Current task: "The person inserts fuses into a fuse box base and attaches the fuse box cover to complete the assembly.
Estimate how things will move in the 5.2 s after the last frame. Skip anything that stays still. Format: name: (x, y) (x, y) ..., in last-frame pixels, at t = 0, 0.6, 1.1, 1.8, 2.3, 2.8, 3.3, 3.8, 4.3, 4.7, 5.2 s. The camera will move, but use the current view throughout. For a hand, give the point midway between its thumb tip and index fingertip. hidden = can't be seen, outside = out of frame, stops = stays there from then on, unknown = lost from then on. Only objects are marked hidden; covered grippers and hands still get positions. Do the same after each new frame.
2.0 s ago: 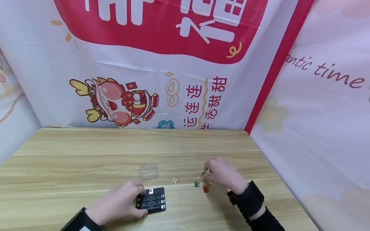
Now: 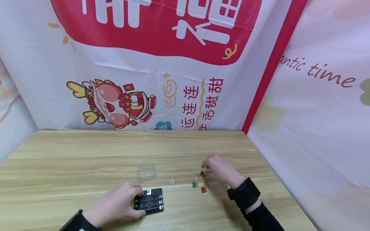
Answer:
green blade fuse: (202, 174) (202, 173) (202, 175) (202, 175) (203, 175) (203, 174) (203, 175) (203, 174) (204, 174) (203, 169) (201, 165)

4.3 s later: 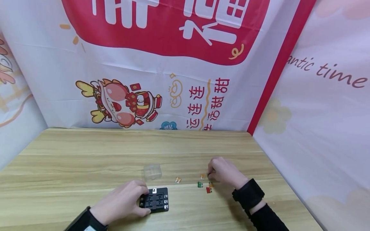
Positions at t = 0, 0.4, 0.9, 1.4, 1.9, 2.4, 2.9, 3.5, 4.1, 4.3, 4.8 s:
green blade fuse: (209, 174) (209, 169) (206, 165) (205, 163) (203, 164) (201, 166) (196, 169) (187, 170) (174, 174) (170, 177) (164, 179)
right hand: (206, 175) (206, 170) (203, 165) (201, 165) (200, 165) (197, 167) (193, 170) (184, 172) (171, 176) (167, 177) (162, 180)

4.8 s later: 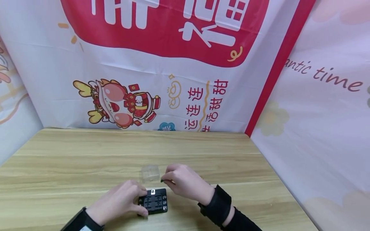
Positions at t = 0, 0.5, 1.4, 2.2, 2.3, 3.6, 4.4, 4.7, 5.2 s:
green blade fuse: (162, 181) (161, 181) (155, 189) (150, 194) (150, 194) hidden hidden hidden hidden
right hand: (160, 181) (159, 182) (155, 189) (147, 194) (147, 194) (149, 196) (145, 194) stops

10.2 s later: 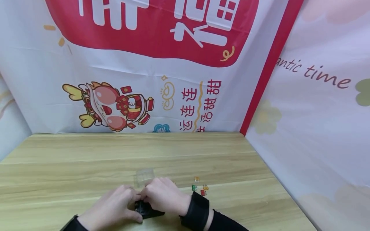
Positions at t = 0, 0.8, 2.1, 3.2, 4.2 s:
right hand: (141, 199) (154, 181) (180, 173) (190, 188) (191, 188)

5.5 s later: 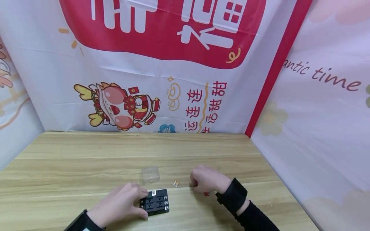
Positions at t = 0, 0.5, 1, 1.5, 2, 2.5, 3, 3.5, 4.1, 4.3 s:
green blade fuse: hidden hidden (197, 183) (195, 178) (193, 176) (190, 174) (187, 174) (183, 176) (179, 178) (178, 179)
right hand: (194, 187) (194, 187) (196, 184) (193, 179) (190, 177) (185, 175) (182, 175) (178, 177) (175, 178) (174, 180)

